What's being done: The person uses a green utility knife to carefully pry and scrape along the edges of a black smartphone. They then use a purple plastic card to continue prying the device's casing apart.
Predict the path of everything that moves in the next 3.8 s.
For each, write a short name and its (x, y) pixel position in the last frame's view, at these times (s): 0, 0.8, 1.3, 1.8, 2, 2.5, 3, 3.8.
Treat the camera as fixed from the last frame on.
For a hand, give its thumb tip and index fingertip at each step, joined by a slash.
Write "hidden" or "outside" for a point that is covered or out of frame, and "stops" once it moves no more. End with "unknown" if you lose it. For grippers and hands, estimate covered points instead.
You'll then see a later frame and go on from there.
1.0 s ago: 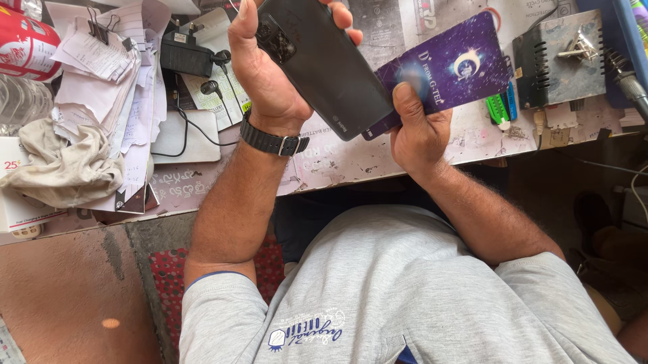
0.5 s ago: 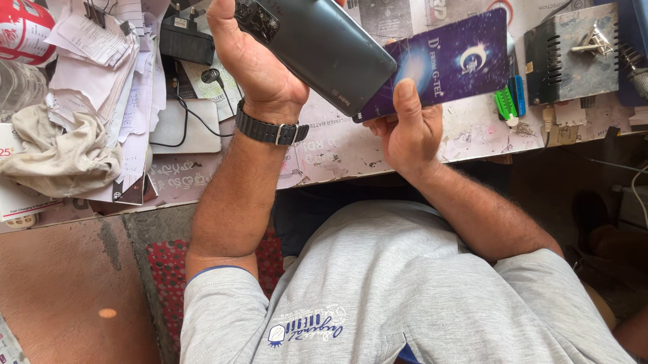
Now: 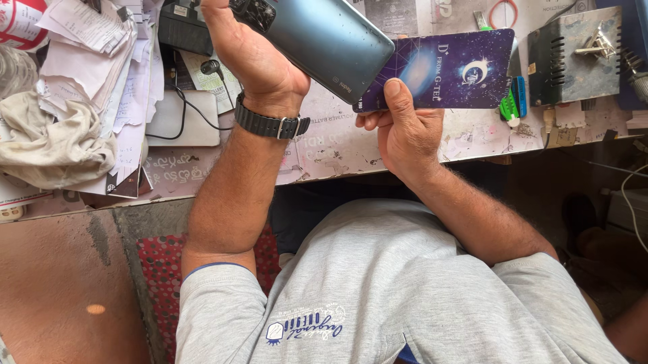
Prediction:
black smartphone: (314, 34) (322, 36) (331, 36) (335, 38) (336, 42) (348, 45) (348, 45) (345, 49)
purple plastic card: (437, 71) (432, 77) (441, 66) (449, 57) (451, 59) (457, 52) (455, 44) (454, 56)
left hand: (209, 0)/outside outside outside outside outside outside outside outside
right hand: (396, 85)/(375, 96) (397, 85)/(383, 90) (423, 64)/(426, 59) (427, 60)/(429, 60) (429, 61)/(426, 71) (434, 51)/(434, 55) (419, 53)/(424, 52) (419, 61)/(419, 63)

